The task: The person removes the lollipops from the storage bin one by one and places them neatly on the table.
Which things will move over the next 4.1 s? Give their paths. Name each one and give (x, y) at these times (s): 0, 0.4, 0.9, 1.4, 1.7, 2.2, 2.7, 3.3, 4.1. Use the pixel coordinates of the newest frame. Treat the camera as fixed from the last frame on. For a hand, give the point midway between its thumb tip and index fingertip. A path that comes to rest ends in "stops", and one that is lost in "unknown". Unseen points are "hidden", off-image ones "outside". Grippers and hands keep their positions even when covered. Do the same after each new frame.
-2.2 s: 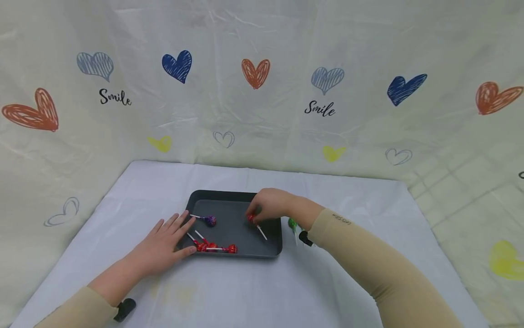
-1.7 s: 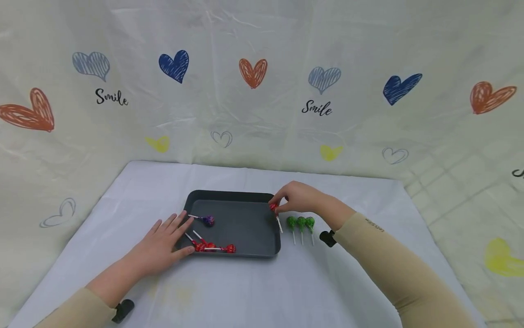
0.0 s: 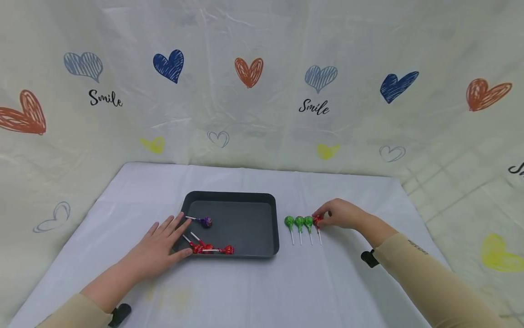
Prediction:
red lollipop: (224, 250) (224, 250) (224, 250) (224, 250) (224, 250) (224, 250) (223, 250) (222, 248) (240, 229)
right hand: (323, 222) (324, 217) (313, 213) (278, 217) (258, 221) (241, 241) (235, 252) (233, 250) (249, 227)

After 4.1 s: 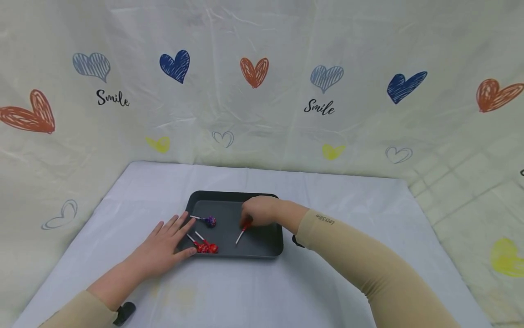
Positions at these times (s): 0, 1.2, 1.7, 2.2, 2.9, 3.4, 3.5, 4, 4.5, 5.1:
red lollipop: (244, 230) (244, 225) (246, 229) (248, 230) (254, 220) (279, 213) (288, 215) (330, 220) (333, 226) (332, 227)
right hand: (253, 228) (253, 223) (253, 226) (252, 227) (258, 216) (285, 211) (293, 211) (335, 217) (338, 222) (337, 223)

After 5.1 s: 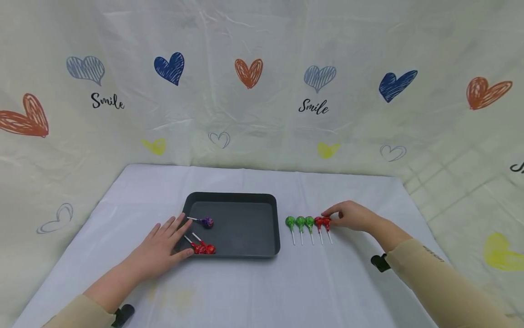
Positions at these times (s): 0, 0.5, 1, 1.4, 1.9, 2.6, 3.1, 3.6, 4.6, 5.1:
purple lollipop: (205, 222) (205, 222) (205, 222) (205, 222) (205, 222) (203, 221) (204, 220) (215, 221) (237, 228) (238, 227)
right hand: (333, 221) (332, 214) (306, 211) (272, 210) (242, 213) (215, 221) (212, 224) (224, 222) (246, 225) (246, 222)

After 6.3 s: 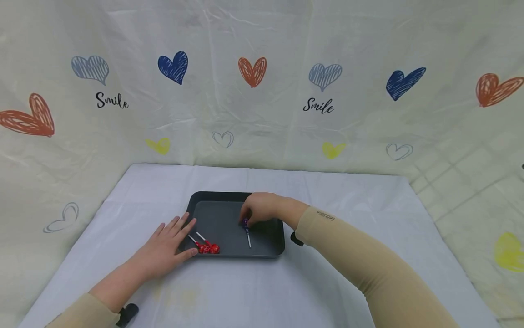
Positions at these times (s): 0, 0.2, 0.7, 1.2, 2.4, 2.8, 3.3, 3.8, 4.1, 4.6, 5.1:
purple lollipop: (246, 227) (247, 224) (257, 216) (292, 212) (343, 223) stops
right hand: (250, 226) (251, 223) (261, 213) (296, 210) (347, 221) (345, 221) (344, 211) (324, 207) (304, 206) (266, 214) (240, 227)

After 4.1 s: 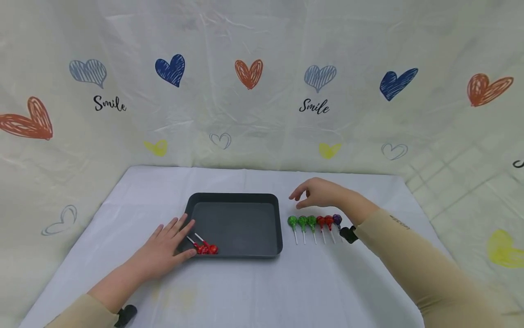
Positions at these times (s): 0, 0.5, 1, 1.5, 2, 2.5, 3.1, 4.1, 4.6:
red lollipop: (210, 247) (210, 247) (210, 247) (210, 248) (209, 248) (212, 247) (213, 249) (230, 225) (230, 225)
right hand: (300, 205) (264, 213) (237, 227) (220, 247) (220, 253) (221, 250) (222, 253) (240, 226) (241, 221)

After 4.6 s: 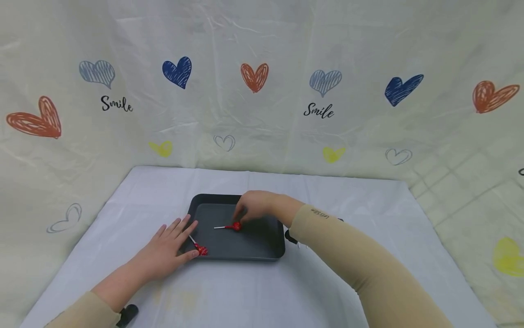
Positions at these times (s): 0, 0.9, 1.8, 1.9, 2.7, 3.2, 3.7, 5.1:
red lollipop: (232, 227) (239, 228) (239, 227) (239, 227) (244, 217) (271, 210) (320, 214) (349, 226)
right hand: (244, 223) (244, 225) (244, 227) (244, 228) (248, 216) (276, 209) (325, 212) (354, 225)

